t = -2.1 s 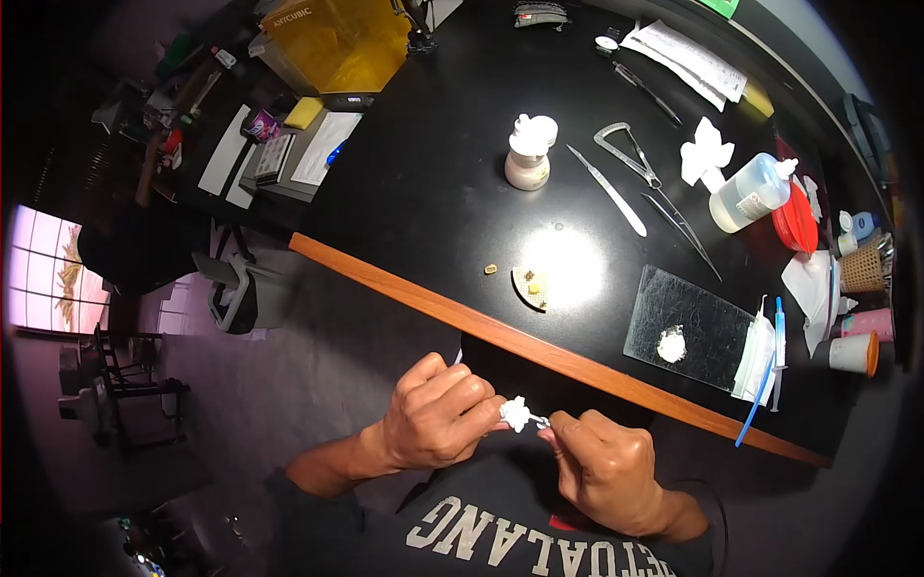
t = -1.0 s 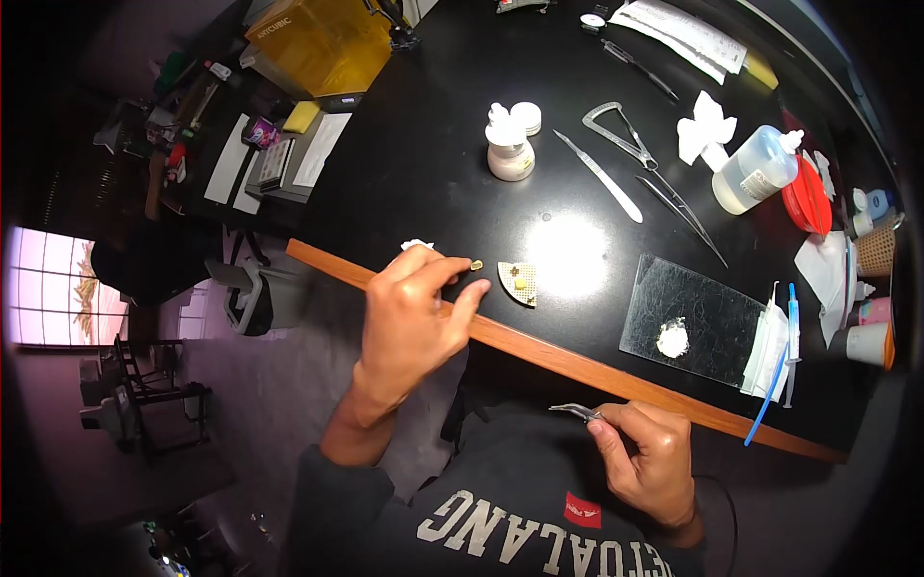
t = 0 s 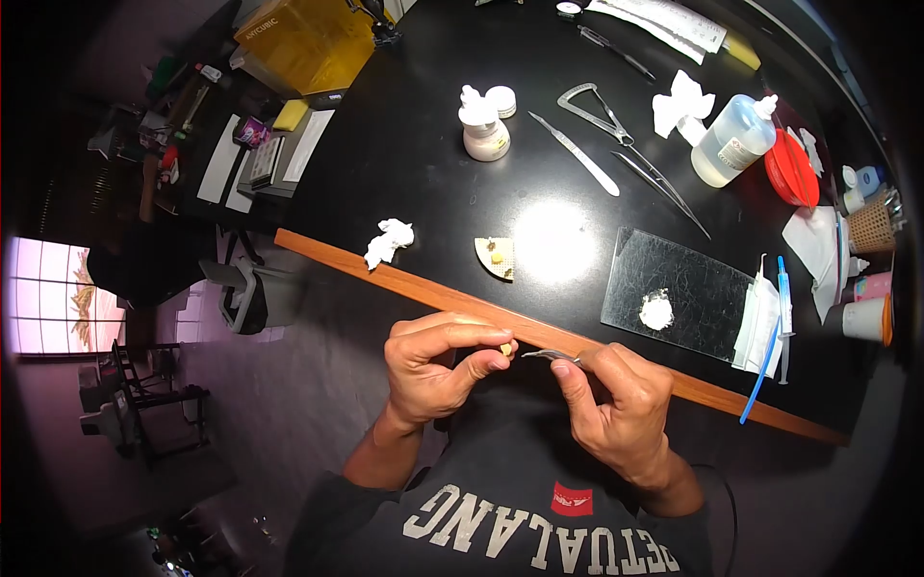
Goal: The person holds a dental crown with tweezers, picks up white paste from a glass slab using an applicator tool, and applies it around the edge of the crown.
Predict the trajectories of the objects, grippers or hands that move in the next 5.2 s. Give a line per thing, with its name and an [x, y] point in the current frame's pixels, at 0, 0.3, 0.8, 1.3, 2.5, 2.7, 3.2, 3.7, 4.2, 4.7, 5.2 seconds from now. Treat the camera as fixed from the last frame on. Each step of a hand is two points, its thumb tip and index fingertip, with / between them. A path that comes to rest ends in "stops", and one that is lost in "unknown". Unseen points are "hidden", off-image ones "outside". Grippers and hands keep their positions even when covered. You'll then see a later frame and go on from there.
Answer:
curved metal tweezers: [556, 356] [554, 357] [551, 356] [549, 357] [551, 367] [562, 361] [577, 328] [582, 309] [598, 315] [579, 335] [577, 333]
small dental crown: [505, 349] [512, 354] [508, 349] [511, 352] [531, 348] [544, 350] [583, 317] [600, 303] [622, 315] [586, 321] [585, 318]
left hand: [511, 361]/[506, 334] [516, 365]/[515, 337] [513, 359]/[510, 332] [515, 363]/[511, 336] [541, 372]/[536, 334] [563, 364]/[572, 347] [578, 326]/[577, 333] [583, 313]/[585, 312] [595, 317]/[597, 309] [575, 330]/[580, 355] [573, 330]/[581, 354]
right hand: [553, 365]/[579, 376] [555, 367]/[576, 376] [566, 368]/[574, 369] [554, 371]/[569, 370] [561, 378]/[558, 386] [572, 380]/[564, 381] [776, 365]/[779, 353] [770, 315]/[774, 309] [760, 317]/[766, 308] stops

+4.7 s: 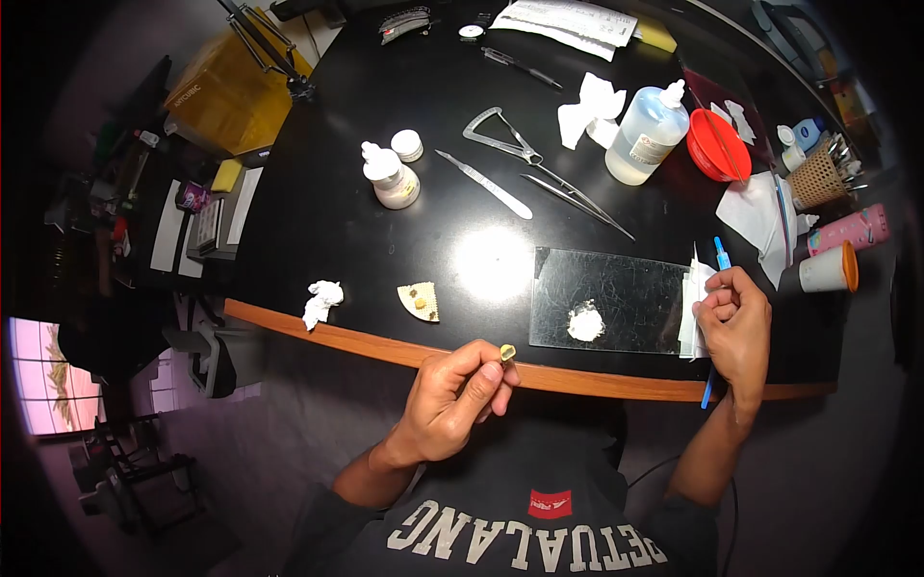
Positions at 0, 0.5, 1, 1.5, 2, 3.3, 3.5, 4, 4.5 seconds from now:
curved metal tweezers: [504, 365] [502, 364] [494, 368] [554, 364] [557, 353] [517, 359] stops
small dental crown: [507, 352] [505, 349] [508, 355] [582, 337] [578, 323] [537, 361] [548, 359] [547, 358] [541, 355]
white applicator tool: [697, 286] [696, 289] [719, 282] [724, 314] [651, 369] [623, 365] [621, 364] [621, 367] [635, 376]
left hand: [497, 362]/[511, 382] [495, 362]/[511, 381] [504, 371]/[513, 376] [594, 371]/[595, 360] [600, 365]/[603, 342] [514, 360]/[523, 337] [519, 362]/[526, 341] [520, 355]/[528, 340] [517, 356]/[523, 335]
right hand: [701, 307]/[710, 290] [699, 306]/[709, 288] [719, 298]/[727, 269] [730, 316]/[731, 298] [647, 391]/[636, 357] [620, 372]/[615, 357] [616, 372]/[610, 358] [619, 377]/[610, 361] [629, 381]/[624, 358]

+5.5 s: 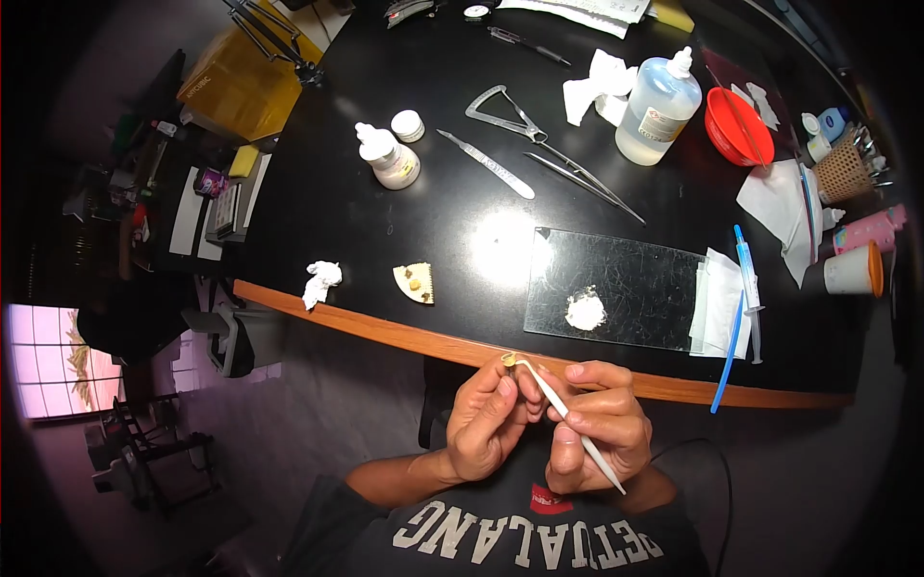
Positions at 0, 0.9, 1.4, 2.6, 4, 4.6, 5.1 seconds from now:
white applicator tool: [570, 421] [571, 422] [571, 421] [562, 429] [564, 423] [558, 407] [550, 419]
right hand: [559, 425]/[572, 411] [554, 418]/[563, 410] [555, 417]/[566, 410] [550, 426]/[559, 421] [548, 420]/[559, 412] [540, 405]/[550, 393] [532, 416]/[541, 409]

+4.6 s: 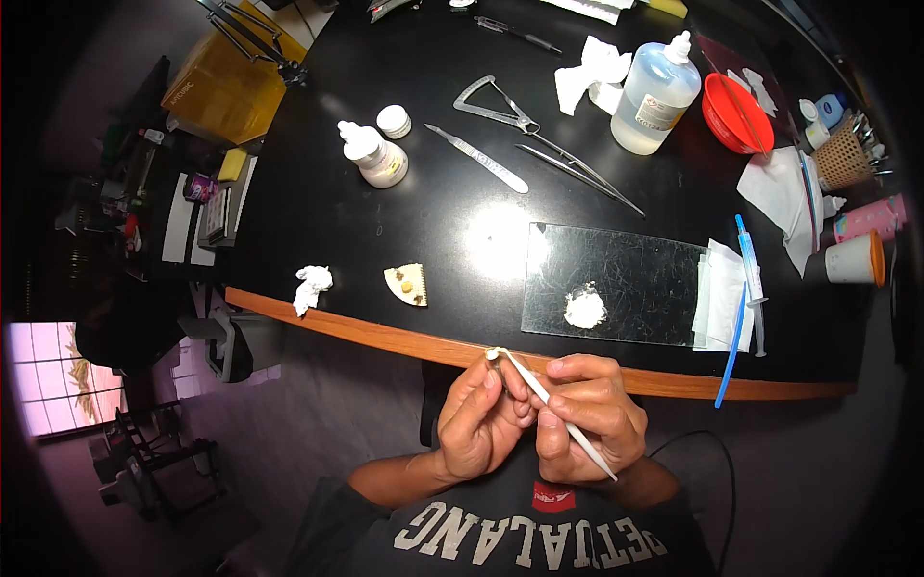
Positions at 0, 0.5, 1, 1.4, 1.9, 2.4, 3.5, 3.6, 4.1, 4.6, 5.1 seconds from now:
curved metal tweezers: [494, 369] [498, 374] [502, 378] [505, 379] [501, 379] [491, 381] [513, 385] [511, 384] [493, 378] stops
small dental crown: [491, 355] [493, 360] [497, 362] [497, 361] [496, 365] [488, 364] [511, 354] [507, 353] [485, 353] [491, 349] [493, 349]
white applicator tool: [559, 413] [551, 424] [552, 425] [551, 427] [556, 428] [611, 419] [615, 398] [594, 412] [570, 411] [559, 409] [560, 410]
left hand: [482, 374]/[513, 394] [484, 381]/[525, 389] [485, 384]/[532, 380] [489, 386]/[528, 390] [484, 384]/[524, 399] [475, 386]/[521, 401] [494, 364]/[516, 403] [493, 363]/[511, 406] [478, 362]/[478, 412] [477, 361]/[488, 404] [479, 364]/[489, 407]
right hand: [541, 410]/[550, 398] [532, 422]/[541, 416] [529, 427]/[538, 416] [529, 428]/[538, 422] [541, 424]/[547, 418] [598, 423]/[616, 414] [598, 390]/[607, 384] [581, 410]/[594, 400] [551, 408]/[568, 402] [535, 406]/[549, 399] [542, 402]/[556, 402]

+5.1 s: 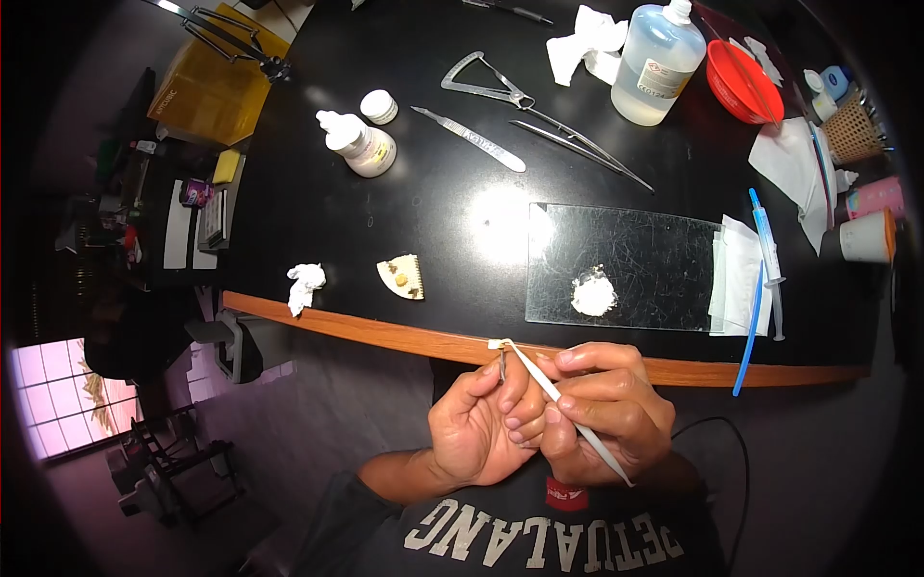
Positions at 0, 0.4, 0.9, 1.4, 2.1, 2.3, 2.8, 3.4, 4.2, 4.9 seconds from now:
curved metal tweezers: [502, 371] [501, 372] [525, 383] [531, 370] [533, 367] [532, 367] [523, 375] hidden hidden hidden
small dental crown: [495, 343] [494, 347] [525, 354] [536, 344] [536, 342] [536, 342] [521, 350] [473, 357] stops
white applicator tool: [569, 410] [571, 413] [632, 370] [609, 396] [600, 401] [598, 400] [607, 415] [547, 445] [546, 433] [548, 434]
left hand: [480, 360]/[494, 405] [479, 361]/[489, 410] [516, 371]/[504, 412] [523, 360]/[507, 397] [523, 359]/[509, 397] [524, 360]/[510, 397] [510, 362]/[509, 409] [471, 361]/[504, 411] stops
right hand: [549, 400]/[564, 402] [548, 413]/[565, 406] [622, 353]/[630, 356] [591, 393]/[604, 398] [586, 395]/[590, 402] [585, 395]/[589, 402] [589, 410]/[607, 408] [530, 440]/[548, 443] [535, 428]/[547, 436] [536, 427]/[547, 434]

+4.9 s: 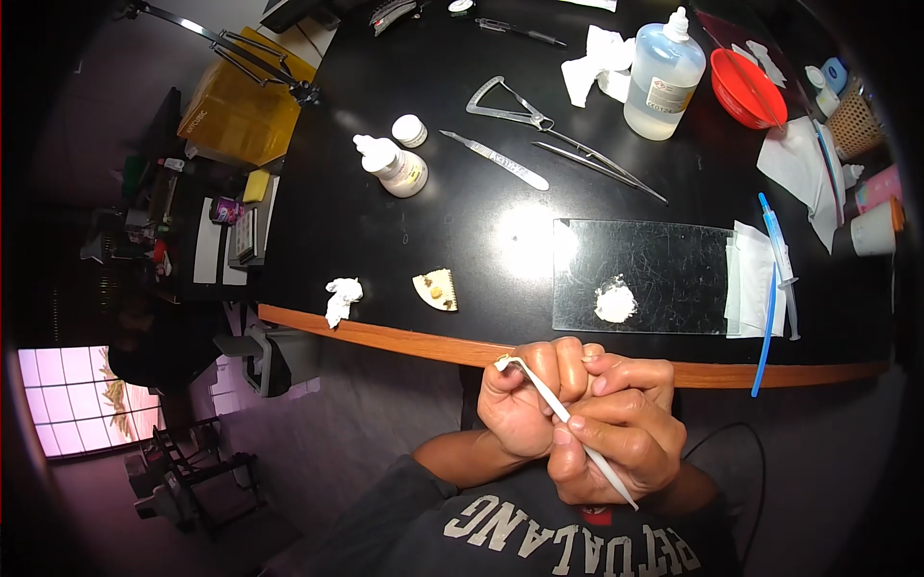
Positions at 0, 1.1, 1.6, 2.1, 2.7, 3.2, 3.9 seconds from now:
curved metal tweezers: hidden hidden hidden [559, 362] [535, 352] [466, 384] [518, 380]
small dental crown: [502, 362] [506, 364] [505, 362] [553, 336] [520, 313] [461, 337] [527, 337]
white applicator tool: [573, 428] [574, 431] [574, 430] [640, 428] [695, 384] [797, 116] [786, 214]
large translucent squeeze bottle: [663, 79] [663, 79] [663, 79] [663, 79] [663, 79] [663, 79] [721, 234]
left hand: [499, 364]/[533, 408] [500, 368]/[534, 411] [502, 366]/[534, 411] [536, 357]/[573, 393] [507, 338]/[548, 365] [436, 363]/[487, 395] [502, 357]/[536, 397]
right hand: [562, 423]/[572, 427] [563, 429]/[573, 432] [565, 425]/[576, 428] [621, 431]/[648, 425] [686, 382]/[705, 368] [703, 50]/[761, 59] [730, 275]/[738, 206]

